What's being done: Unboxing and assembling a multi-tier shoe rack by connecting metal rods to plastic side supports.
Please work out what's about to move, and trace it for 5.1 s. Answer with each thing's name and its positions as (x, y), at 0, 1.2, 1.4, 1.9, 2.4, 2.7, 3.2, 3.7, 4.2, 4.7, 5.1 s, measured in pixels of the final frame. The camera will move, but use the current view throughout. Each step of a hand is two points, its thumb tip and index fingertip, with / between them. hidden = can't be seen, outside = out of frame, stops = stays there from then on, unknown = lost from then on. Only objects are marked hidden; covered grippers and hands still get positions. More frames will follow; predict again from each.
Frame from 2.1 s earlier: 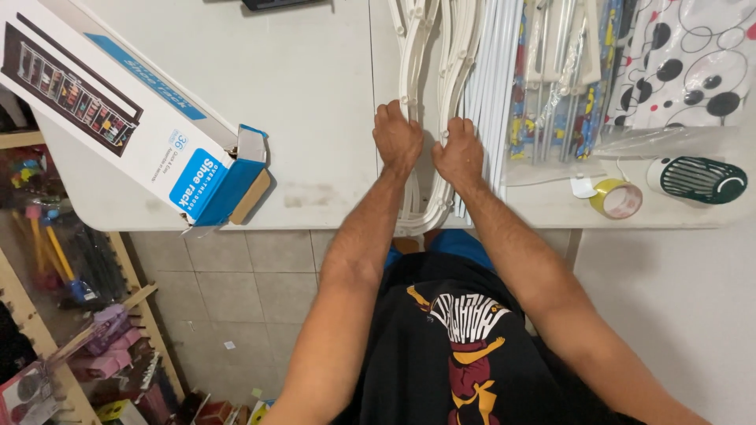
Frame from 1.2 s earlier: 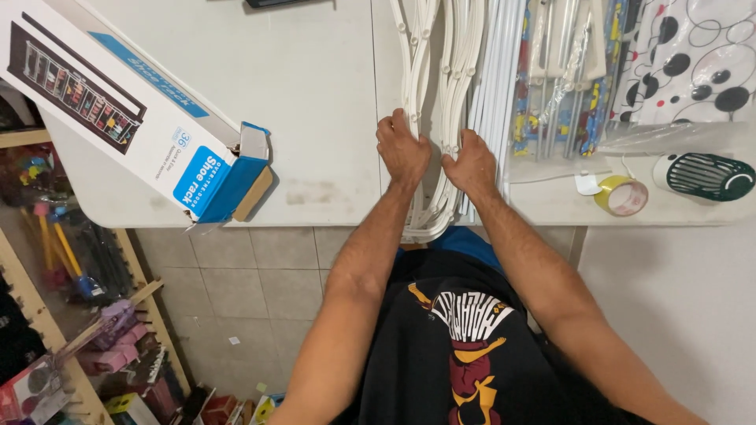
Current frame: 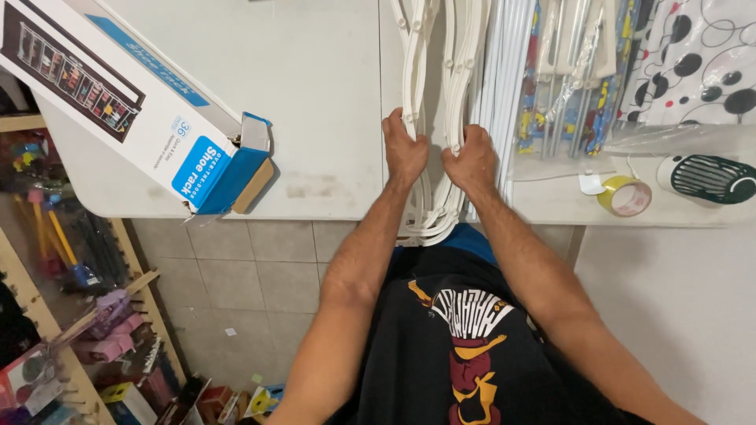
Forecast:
bundle of white plastic side supports: (435, 103) (442, 109) (445, 111) (468, 120) (440, 107) stops
left hand: (419, 143)/(401, 114) (434, 134)/(410, 115) (411, 119)/(409, 113) (411, 119)/(428, 117) (431, 127)/(407, 118) (431, 141)/(405, 117) (422, 141)/(406, 117) (419, 147)/(401, 123) (427, 142)/(406, 113) (418, 142)/(405, 105) (417, 137)/(406, 107)
right hand: (447, 154)/(462, 138) (454, 145)/(468, 131) (458, 142)/(468, 130) (473, 143)/(478, 132) (449, 146)/(458, 133) (439, 154)/(460, 134) (446, 144)/(462, 121) (444, 143)/(456, 122) stops

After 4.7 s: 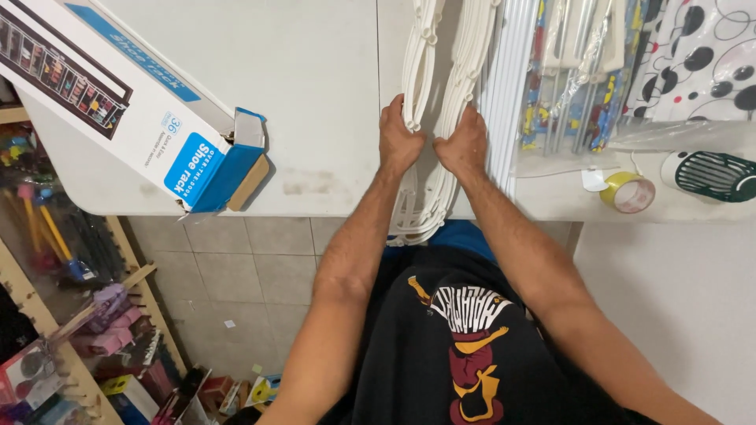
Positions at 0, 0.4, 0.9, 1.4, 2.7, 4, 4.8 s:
left hand: (417, 137)/(404, 98) (416, 132)/(405, 101) (415, 131)/(401, 103) (421, 129)/(403, 104) (422, 124)/(408, 100) (419, 133)/(404, 99) (423, 129)/(405, 117)
right hand: (439, 141)/(461, 115) (439, 141)/(460, 114) (440, 138)/(456, 112) (437, 128)/(464, 101) (447, 126)/(466, 108) (446, 125)/(467, 92) (436, 124)/(458, 104)

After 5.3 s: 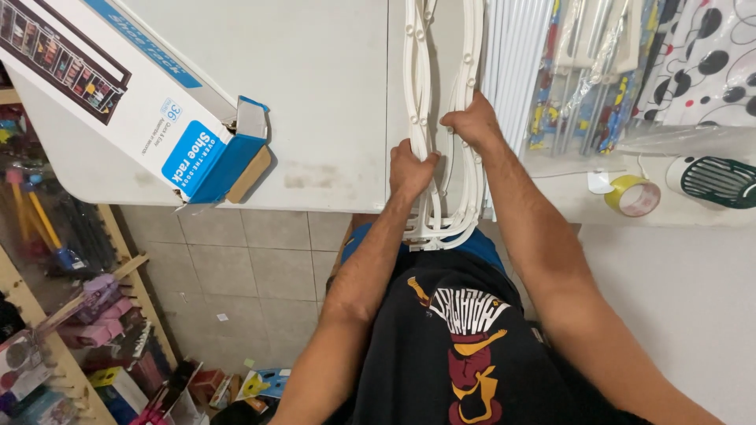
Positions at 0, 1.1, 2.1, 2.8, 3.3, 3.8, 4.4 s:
bundle of white plastic side supports: (442, 100) (443, 97) (443, 93) (444, 95) (441, 93) (437, 98) (448, 118)
left hand: (435, 157)/(413, 144) (422, 144)/(408, 110) (423, 133)/(412, 109) (425, 131)/(413, 103) (430, 127)/(402, 104) (431, 128)/(412, 109) (433, 146)/(432, 120)
right hand: (441, 123)/(453, 104) (443, 120)/(451, 110) (448, 115)/(469, 97) (450, 110)/(467, 95) (443, 101)/(462, 96) (437, 101)/(447, 106) (444, 151)/(449, 138)

